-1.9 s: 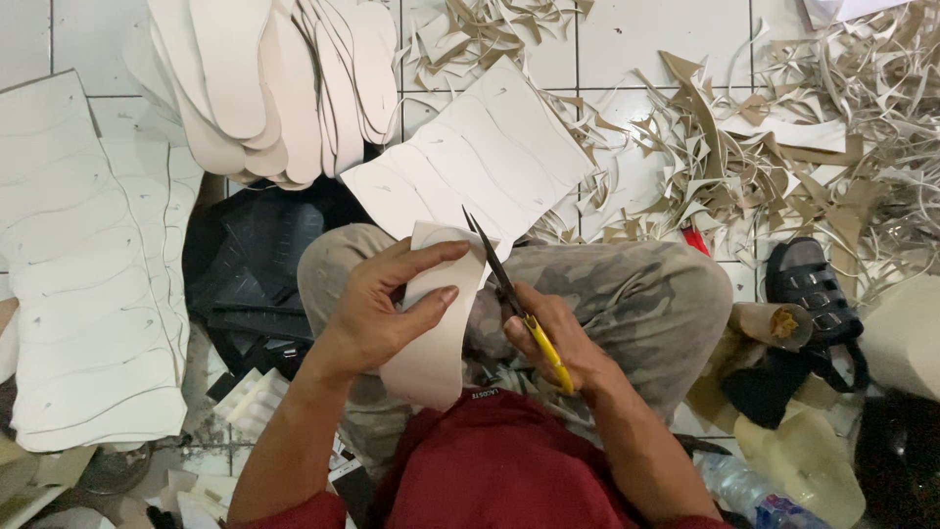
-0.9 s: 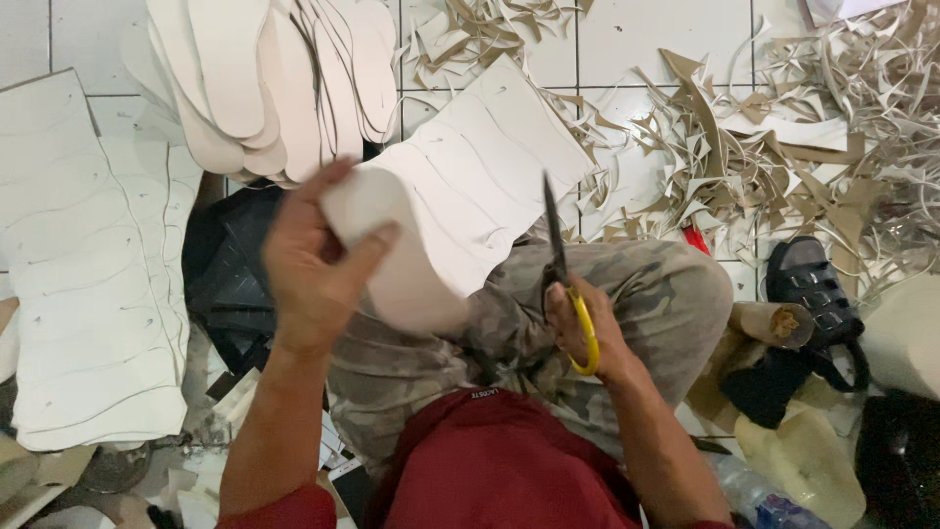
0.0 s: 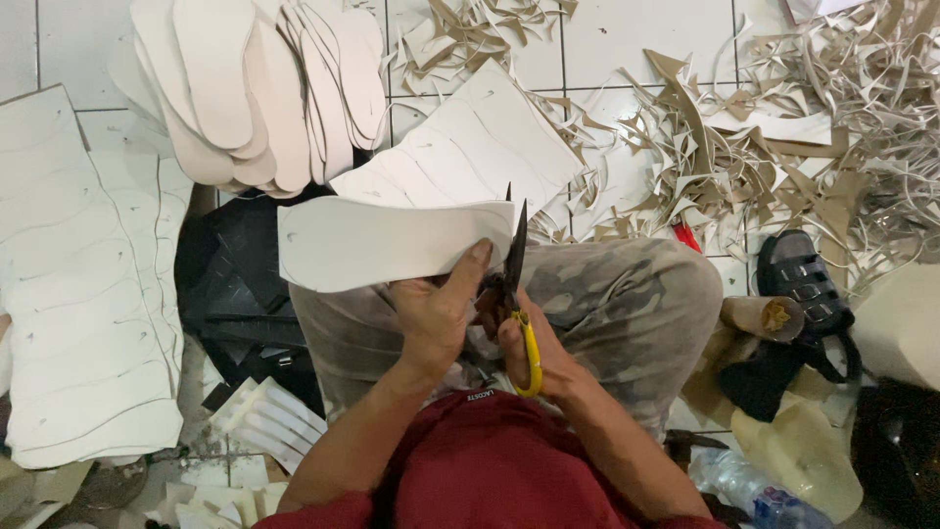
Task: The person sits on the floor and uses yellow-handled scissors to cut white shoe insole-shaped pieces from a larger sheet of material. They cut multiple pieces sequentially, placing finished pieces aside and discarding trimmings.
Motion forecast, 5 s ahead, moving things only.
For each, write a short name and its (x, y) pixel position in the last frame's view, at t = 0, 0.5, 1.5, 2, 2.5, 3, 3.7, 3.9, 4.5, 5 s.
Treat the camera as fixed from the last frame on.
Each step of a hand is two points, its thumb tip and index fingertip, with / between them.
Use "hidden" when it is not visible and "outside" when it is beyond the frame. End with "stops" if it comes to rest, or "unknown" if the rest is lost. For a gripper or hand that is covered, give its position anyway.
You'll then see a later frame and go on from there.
white insole piece: (397, 242) (397, 242) (398, 189) (407, 180) (410, 171) (400, 178) (429, 199) (444, 206) (449, 215) (465, 231)
left hand: (495, 253)/(462, 221) (494, 258)/(462, 221) (474, 251)/(442, 217) (474, 257)/(447, 208) (465, 263)/(448, 202) (443, 236)/(422, 175) (440, 233)/(438, 194) (449, 240)/(440, 195) (473, 257)/(460, 208) (483, 270)/(477, 218)
right hand: (499, 320)/(474, 298) (502, 309)/(492, 290) (507, 309)/(485, 295) (523, 304)/(498, 312) (523, 315)/(516, 324) (508, 330)/(510, 332) (513, 307)/(503, 330) (505, 325)/(485, 294) (520, 333)/(493, 297) (525, 337)/(504, 265)

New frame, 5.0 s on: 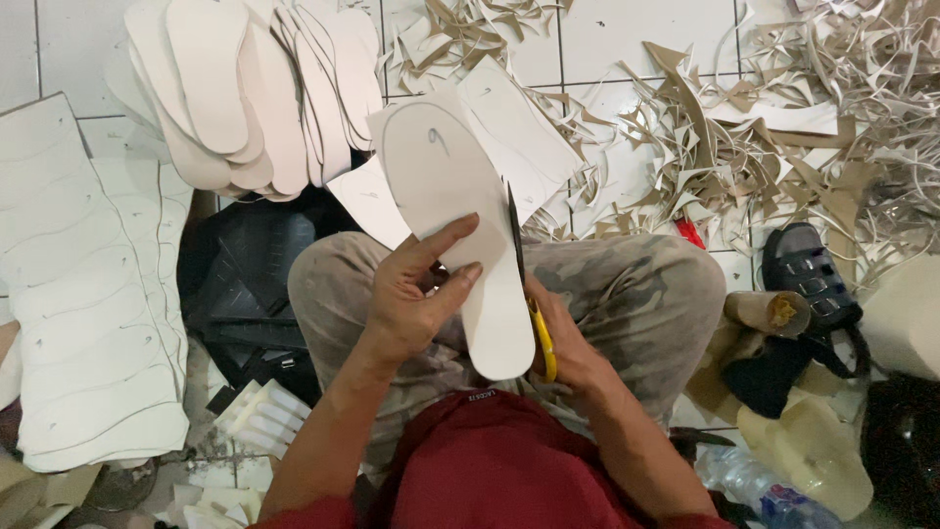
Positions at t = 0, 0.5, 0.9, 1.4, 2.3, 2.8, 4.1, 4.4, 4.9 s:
white insole piece: (458, 232) (459, 261) (478, 261) (472, 268) (468, 297) (454, 295) (415, 327) (422, 296) (426, 217)
left hand: (478, 271)/(470, 220) (463, 265)/(457, 215) (473, 269)/(461, 209) (468, 272)/(460, 210) (480, 280)/(480, 235) (468, 283)/(477, 238) (443, 309)/(476, 273) (446, 279)/(428, 195) (460, 249)/(439, 208)
right hand: (522, 338)/(501, 265) (527, 301)/(502, 306) (524, 306)/(507, 248) (527, 297)/(509, 314) (527, 307)/(506, 301) (534, 305)/(526, 321) (527, 326)/(537, 330) (525, 311)/(535, 331) (504, 314)/(499, 309)

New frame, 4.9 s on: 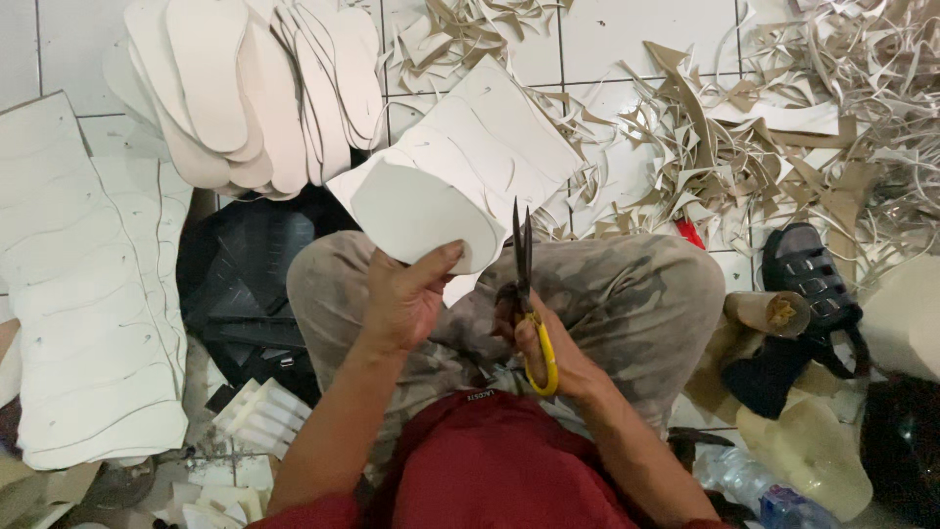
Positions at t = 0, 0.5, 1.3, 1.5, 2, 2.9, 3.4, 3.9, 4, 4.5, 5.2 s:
yellow-handled scissors: (526, 301) (522, 298) (534, 301) (537, 303) (536, 302) (570, 282) (569, 277) (557, 272) (555, 273) (551, 271) (521, 334)
white insole piece: (423, 217) (402, 223) (386, 194) (385, 194) (397, 190) (346, 129) (180, 87) stops
white sheet with traced insole outlines: (464, 147) (464, 147) (464, 147) (464, 147) (464, 147) (464, 147) (464, 147) (464, 147) (464, 147) (487, 159) (401, 129)
left hand: (459, 249)/(438, 208) (488, 255)/(461, 219) (474, 254)/(455, 213) (475, 260)/(455, 218) (477, 267)/(467, 225) (408, 217)/(384, 167) (388, 232)/(395, 180) (450, 268)/(444, 249) (444, 257)/(422, 231) (456, 211)/(390, 160) (419, 202)/(385, 117)
right hand: (503, 314)/(498, 309) (511, 309)/(519, 267) (537, 316)/(528, 326) (536, 317)/(534, 329) (534, 316)/(532, 324) (567, 283)/(553, 313) (565, 278)/(551, 303) (549, 271)/(538, 295) (548, 274)/(537, 298) (540, 272)/(533, 296) (514, 345)/(501, 312)

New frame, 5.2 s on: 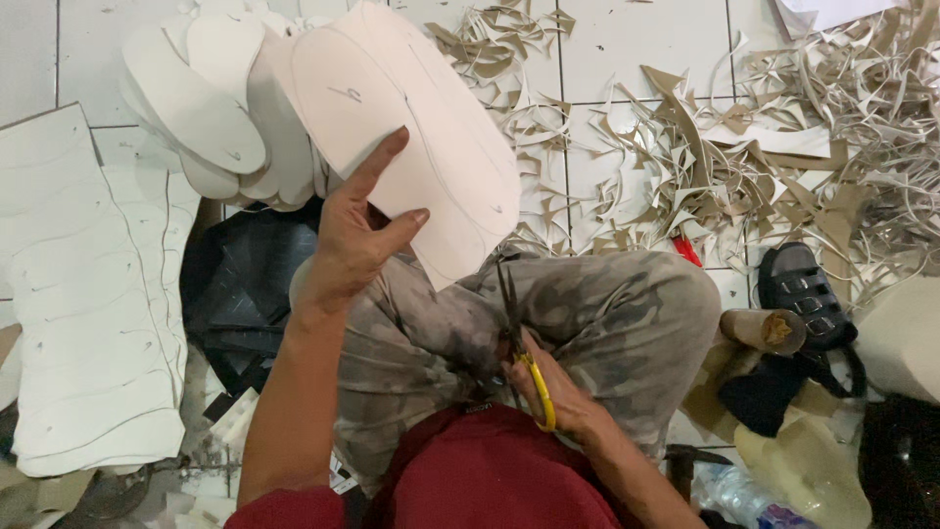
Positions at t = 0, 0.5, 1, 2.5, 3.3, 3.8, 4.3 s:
yellow-handled scissors: (519, 344) (523, 341) (525, 341) (522, 328) (521, 338) (521, 324) (522, 326)
white sheet with traced insole outlines: (411, 140) (452, 174) (439, 174) (466, 212) (459, 253) (469, 237) (461, 240)
left hand: (422, 212)/(391, 130) (434, 236)/(417, 149) (443, 246)/(428, 163) (472, 278)/(454, 195) (402, 237)/(395, 140) (421, 254)/(427, 177) (420, 251)/(427, 181)
right hand: (511, 355)/(499, 322) (522, 350)/(500, 352) (524, 354)/(522, 360) (510, 347)/(508, 350) (517, 377)/(514, 358) (526, 388)/(525, 362) (528, 381)/(515, 372)

